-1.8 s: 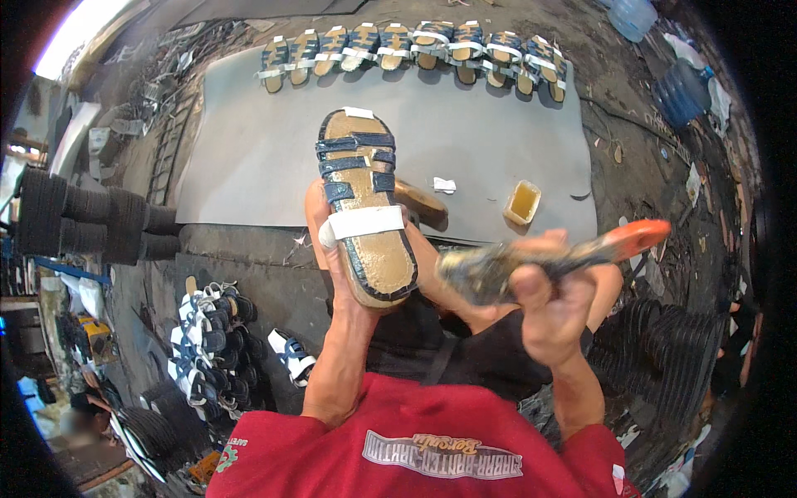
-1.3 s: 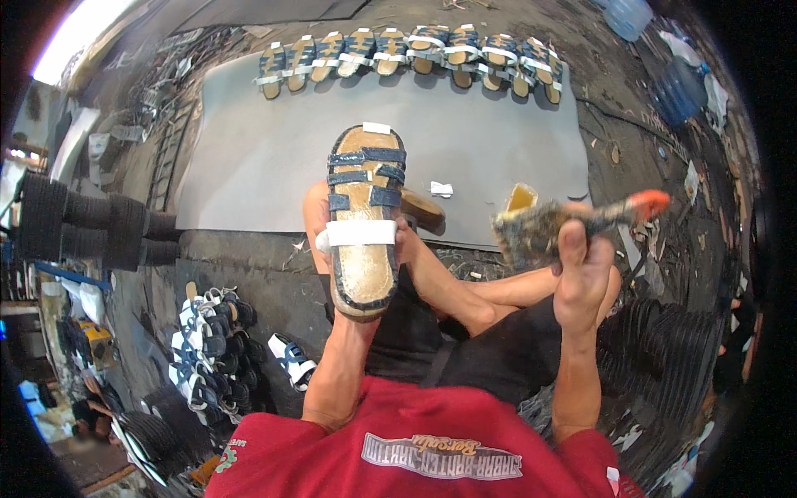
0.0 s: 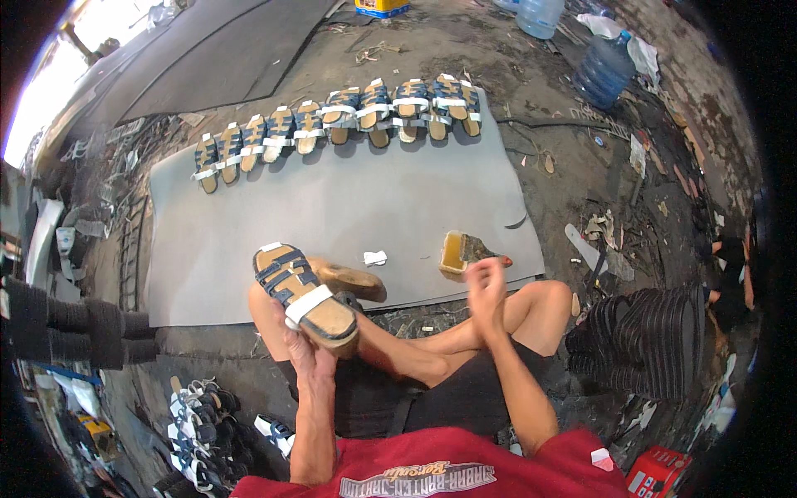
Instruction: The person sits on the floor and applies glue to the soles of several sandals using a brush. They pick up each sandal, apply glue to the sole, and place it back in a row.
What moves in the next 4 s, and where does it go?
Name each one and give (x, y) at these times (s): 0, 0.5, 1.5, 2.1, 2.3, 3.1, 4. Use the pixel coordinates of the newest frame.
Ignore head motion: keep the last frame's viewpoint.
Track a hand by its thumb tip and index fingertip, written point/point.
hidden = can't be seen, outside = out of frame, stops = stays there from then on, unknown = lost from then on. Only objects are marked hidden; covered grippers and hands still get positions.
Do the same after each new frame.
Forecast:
blue and white strapped sandal: (303, 295) (383, 287) (387, 173) (431, 104) (430, 103) (447, 102) (447, 102)
wooden shoe last: (341, 347) (440, 329) (466, 311) (467, 301) (465, 302) (466, 299) (491, 277)
left hand: (271, 310)/(292, 286) (360, 301)/(368, 280) (356, 178)/(359, 169) (418, 100)/(403, 91) (418, 99)/(410, 90) (399, 88)/(391, 87) (405, 131)/(402, 142)
right hand: (463, 269)/(475, 268) (419, 329)/(425, 297) (502, 318)/(490, 304) (499, 308)/(487, 296) (497, 310)/(485, 299) (501, 306)/(487, 297) (532, 289)/(509, 282)

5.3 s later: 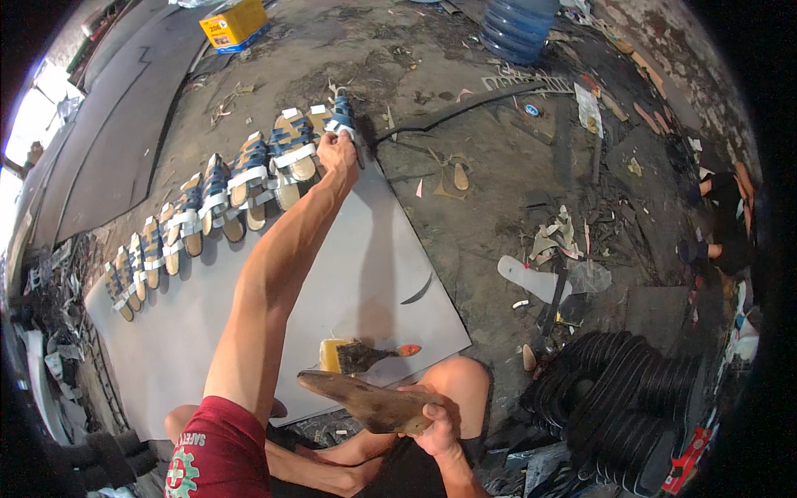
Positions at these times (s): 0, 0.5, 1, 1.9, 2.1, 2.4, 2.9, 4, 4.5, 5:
wooden shoe last: (376, 403) (375, 402) (383, 386) (475, 252) (467, 271) (452, 300) stops
wooden shoe last: (251, 403) (251, 403) (251, 403) (251, 403) (251, 403) (251, 403) (237, 392) outside (238, 477) outside
blue and white strapped sandal: hidden hidden hidden outside outside outside outside (181, 475) (213, 446) (273, 458)
left hand: (344, 129)/(340, 133) (342, 124)/(343, 138) (268, 180)/(284, 182) (214, 473)/(217, 467) (228, 486)/(231, 479) outside outside outside/(200, 464) (217, 452)/(228, 436) (230, 479)/(233, 434)
right hand: (432, 406)/(402, 391) (430, 404)/(403, 389) (439, 398)/(409, 385) (490, 266)/(477, 257) (478, 284)/(474, 268) (329, 358)/(324, 332) (257, 399)/(249, 370) outside (231, 465)/(218, 448) (307, 456)/(295, 445)

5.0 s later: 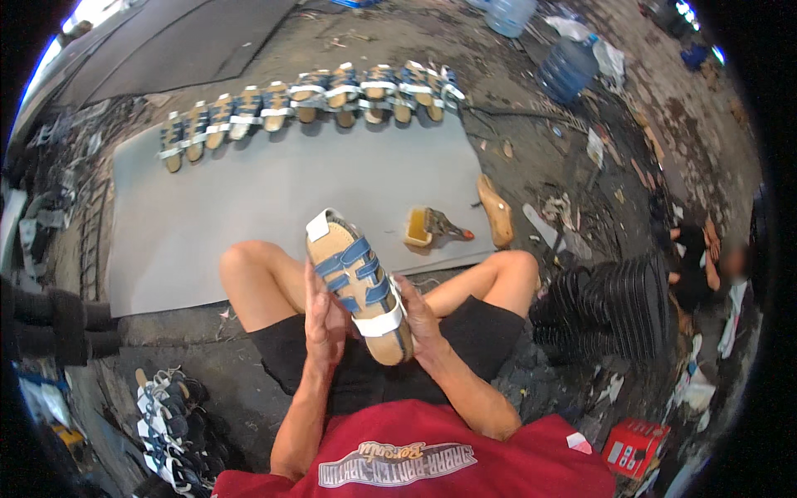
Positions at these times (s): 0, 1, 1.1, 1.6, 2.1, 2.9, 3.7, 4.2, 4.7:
glue brush with orange-tipped handle: (447, 227) (456, 222) (457, 221) (450, 223) (447, 219) (436, 213) (447, 229) (494, 238) (514, 246)
wooden shoe last: (395, 339) (363, 358) (365, 360) (374, 356) (397, 271) (378, 277) hidden hidden hidden
blue and white strapped sandal: (359, 285) (351, 300) (352, 299) (356, 298) (392, 231) (357, 243) (327, 297) (381, 299) (379, 306)
left hand: (316, 294)/(319, 256) (312, 265)/(364, 267) (313, 265)/(361, 267) (315, 262)/(360, 261) (369, 200)/(396, 206) (315, 224)/(354, 219) (286, 273)/(336, 267) (343, 278)/(375, 256) (363, 314)/(356, 258)
right hand: (398, 281)/(377, 280) (450, 215)/(444, 222) (453, 213)/(445, 219) (451, 210)/(438, 214) (449, 211)/(433, 213) (428, 213)/(438, 217) (453, 212)/(446, 217) (437, 250)/(436, 237) (465, 253)/(457, 240)

